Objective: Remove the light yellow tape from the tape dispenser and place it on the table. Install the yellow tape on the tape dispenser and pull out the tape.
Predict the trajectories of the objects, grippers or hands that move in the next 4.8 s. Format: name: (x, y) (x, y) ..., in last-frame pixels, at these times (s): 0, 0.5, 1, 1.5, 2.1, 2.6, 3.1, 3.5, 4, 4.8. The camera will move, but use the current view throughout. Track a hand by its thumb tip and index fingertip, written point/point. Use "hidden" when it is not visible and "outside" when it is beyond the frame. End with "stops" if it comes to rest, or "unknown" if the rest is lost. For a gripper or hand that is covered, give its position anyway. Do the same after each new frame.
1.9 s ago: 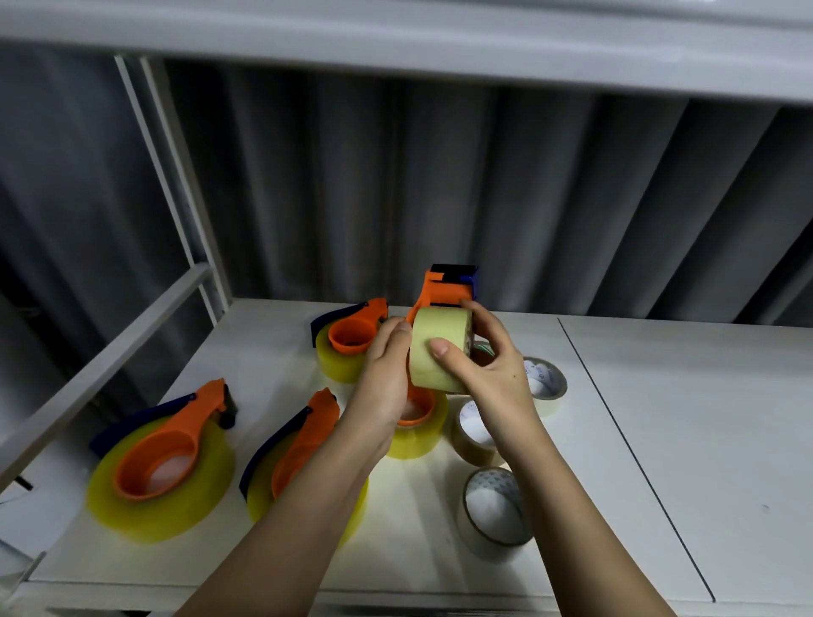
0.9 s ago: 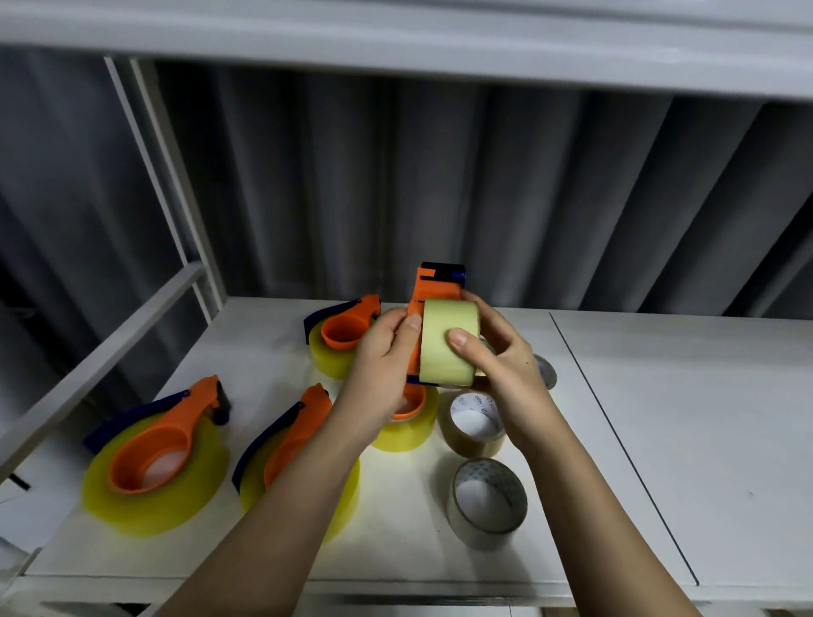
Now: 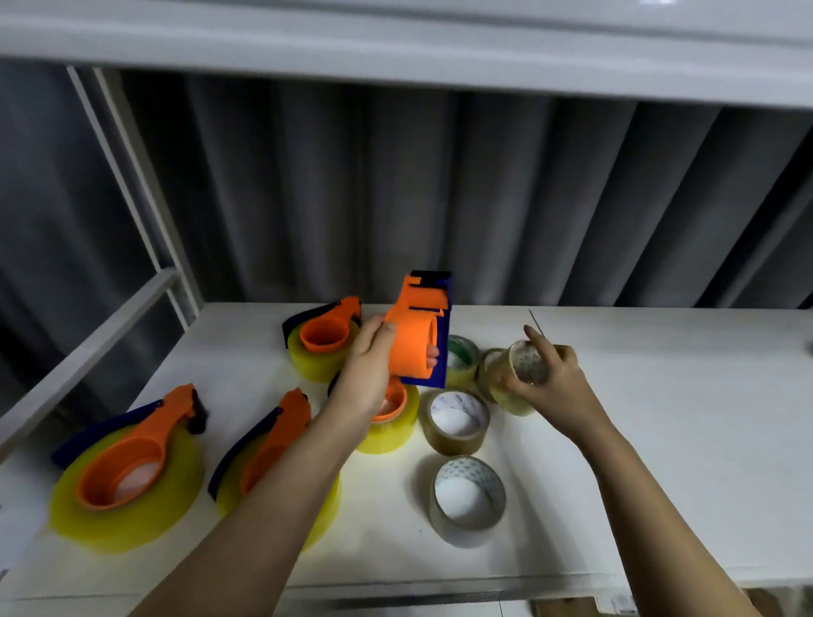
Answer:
light yellow tape roll: (518, 375) (518, 418) (512, 412) (525, 413) stops
orange and blue tape dispenser: (417, 331) (424, 349) (422, 349) (355, 321) (251, 365) stops
left hand: (391, 316)/(404, 307) (403, 340)/(411, 330) (399, 342)/(402, 328) (339, 320)/(353, 311) (234, 357)/(230, 360) (231, 354)/(217, 369) (234, 325)/(220, 312) (372, 330)/(362, 314) (606, 355)/(593, 340) (733, 336)/(718, 323)
right hand: (495, 376)/(525, 327) (497, 432)/(527, 376) (491, 426)/(523, 367) (403, 319)/(395, 321) (249, 360)/(256, 363) (264, 367)/(262, 363) (280, 340)/(274, 343) (413, 327)/(410, 320) (687, 364)/(671, 356) outside

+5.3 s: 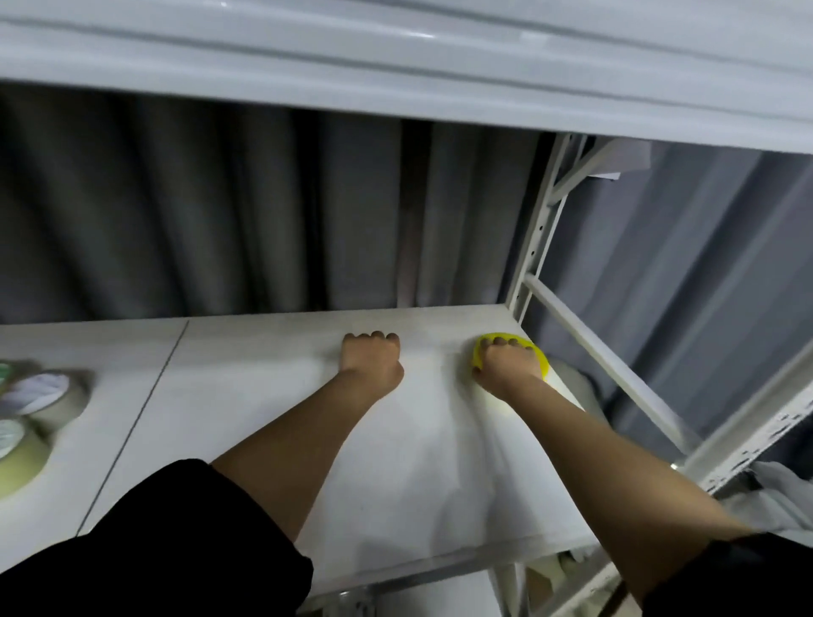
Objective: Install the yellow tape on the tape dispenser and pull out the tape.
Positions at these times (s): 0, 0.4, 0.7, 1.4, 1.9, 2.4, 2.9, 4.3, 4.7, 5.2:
bright yellow tape roll: (511, 356) (509, 359) (509, 359) (378, 335) (223, 344) (183, 361) (27, 349) outside outside outside
left hand: (385, 352)/(383, 342) (411, 358)/(405, 350) (416, 357)/(408, 351) (376, 372)/(370, 335) (220, 384)/(215, 354) (183, 410)/(169, 397) (17, 411)/(15, 374) outside outside outside
right hand: (474, 364)/(488, 345) (492, 377)/(505, 351) (510, 379)/(502, 356) (394, 367)/(384, 343) (282, 315)/(294, 320) (208, 335)/(168, 344) (5, 325)/outside outside outside outside

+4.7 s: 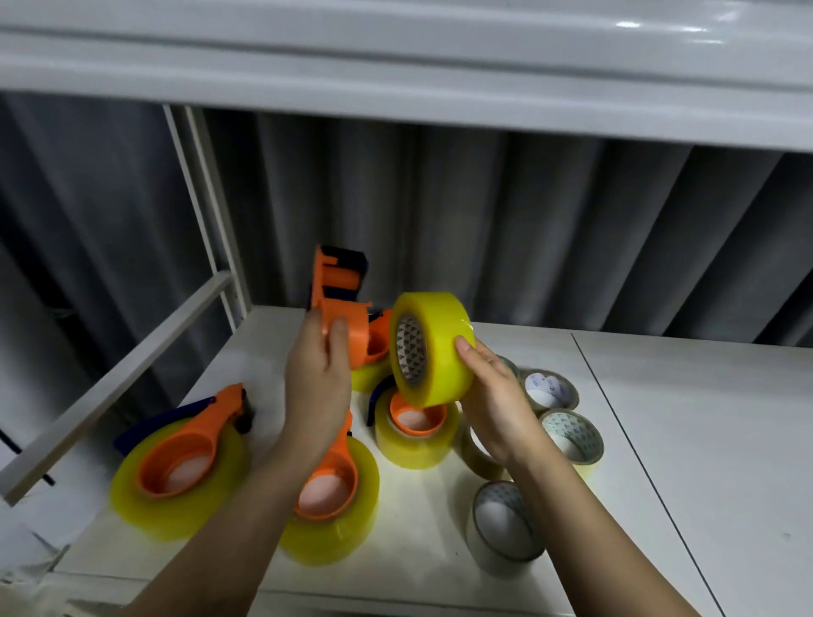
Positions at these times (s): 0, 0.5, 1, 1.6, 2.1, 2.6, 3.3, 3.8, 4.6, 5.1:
orange and blue tape dispenser: (340, 312) (420, 324) (441, 337) (456, 340) (400, 311) (382, 315) (391, 329) (395, 336) (399, 350) (398, 342)
bright yellow tape roll: (431, 349) (459, 357) (468, 369) (472, 372) (394, 352) (368, 347) (381, 357) (384, 365) (386, 376) (385, 372)
left hand: (340, 314)/(351, 326) (436, 335)/(434, 344) (485, 357)/(469, 325) (501, 383)/(473, 345) (394, 374)/(409, 324) (361, 357)/(377, 336) (373, 356)/(381, 348) (379, 363)/(386, 357) (383, 372)/(401, 364) (382, 364)/(401, 357)
right hand: (455, 340)/(430, 328) (488, 335)/(451, 334) (483, 358)/(452, 354) (465, 420)/(474, 337) (400, 366)/(420, 285) (378, 361)/(388, 291) (394, 367)/(400, 305) (396, 374)/(405, 316) (429, 330)/(423, 331) (408, 372)/(419, 364)

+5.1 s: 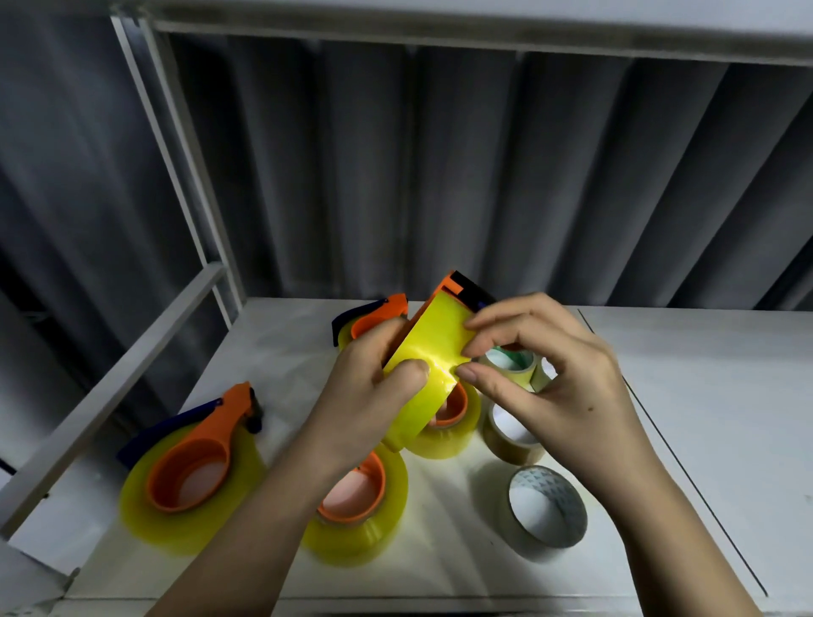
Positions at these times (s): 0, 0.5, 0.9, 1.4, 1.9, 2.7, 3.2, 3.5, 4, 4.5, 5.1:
orange and blue tape dispenser: (432, 332) (433, 337) (443, 352) (446, 347) (449, 358) (463, 386) (468, 392) (463, 394) (463, 397) (460, 408) (463, 397)
bright yellow tape roll: (427, 366) (428, 371) (437, 385) (440, 383) (440, 393) (452, 410) (456, 417) (455, 418) (448, 417) (440, 415) (440, 410)
left hand: (426, 359)/(436, 348) (436, 360)/(432, 349) (444, 380)/(453, 375) (449, 377)/(456, 371) (454, 380)/(459, 379) (477, 376)/(473, 395) (478, 376)/(480, 400) (480, 386)/(497, 382) (481, 390)/(491, 394) (494, 358)/(479, 404) (470, 387)/(459, 404)
right hand: (457, 366)/(466, 356) (470, 349)/(478, 352) (481, 347)/(482, 353) (466, 376)/(473, 355) (481, 345)/(494, 360) (504, 328)/(516, 311) (506, 335)/(476, 350) (477, 358)/(489, 325) (475, 355)/(494, 359) (471, 344)/(489, 356) (490, 334)/(513, 353)

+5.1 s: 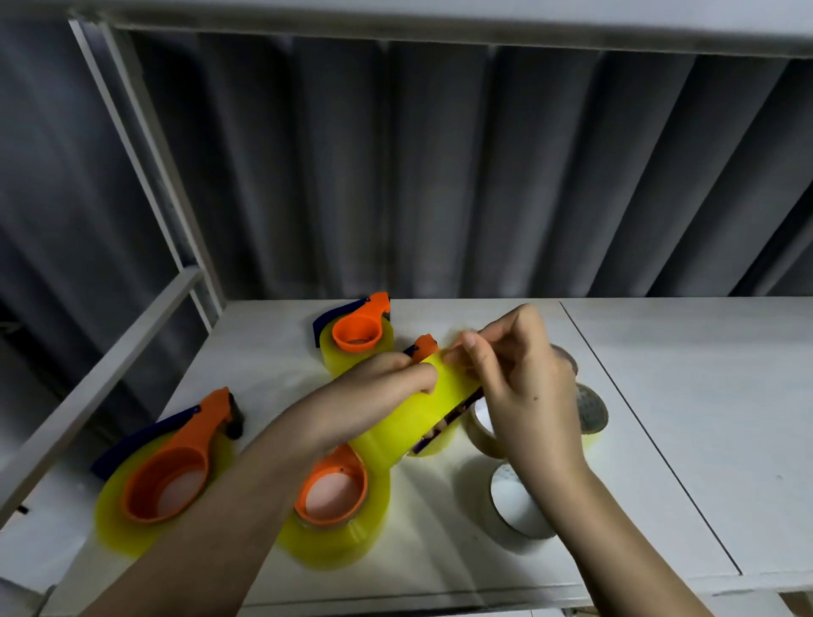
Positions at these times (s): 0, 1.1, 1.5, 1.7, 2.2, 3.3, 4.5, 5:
orange and blue tape dispenser: (438, 394) (450, 370) (459, 366) (458, 365) (457, 370) (459, 375) stops
bright yellow tape roll: (414, 408) (415, 394) (417, 395) (415, 397) (410, 405) (407, 406) (396, 404) (391, 399)
left hand: (445, 385)/(435, 402) (443, 363)/(427, 382) (442, 367)/(428, 378) (443, 365)/(432, 373) (441, 363)/(427, 375) (432, 366)/(423, 383) (404, 367)/(433, 353) (425, 359)/(409, 345)
right hand: (462, 331)/(484, 349) (492, 304)/(504, 322) (521, 289)/(534, 306) (529, 287)/(540, 295) (550, 323)/(502, 335) (544, 340)/(492, 357) (522, 328)/(522, 326) (534, 324)/(500, 350)

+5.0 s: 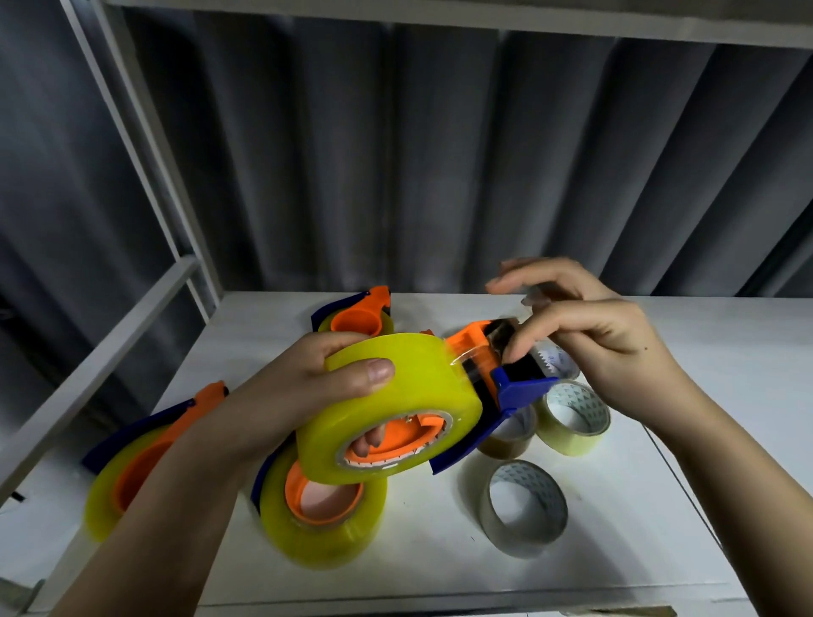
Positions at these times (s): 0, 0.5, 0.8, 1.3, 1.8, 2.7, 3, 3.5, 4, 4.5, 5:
orange and blue tape dispenser: (467, 380) (464, 373) (468, 375) (455, 357) (453, 397) (446, 396) (448, 400) (447, 401) (448, 392) (450, 396) (455, 395)
bright yellow tape roll: (389, 407) (389, 401) (394, 405) (410, 398) (415, 451) (402, 448) (404, 452) (405, 454) (406, 444) (406, 449) (422, 452)
left hand: (426, 364)/(409, 349) (385, 348)/(403, 356) (385, 356)/(416, 363) (443, 370)/(427, 367) (455, 382)/(461, 389) (448, 387)/(442, 415) (461, 383)/(442, 419) (438, 397)/(441, 425) (444, 383)/(436, 415) (456, 377)/(440, 421) (446, 410)/(450, 416)
right hand: (540, 325)/(505, 353) (535, 334)/(506, 355) (528, 322)/(539, 320) (517, 283)/(505, 301) (490, 296)/(499, 318) (491, 300)/(497, 315) (488, 297)/(499, 308) (499, 306)/(503, 317) (500, 301)/(504, 318) (495, 291)/(504, 308) (523, 289)/(523, 307)

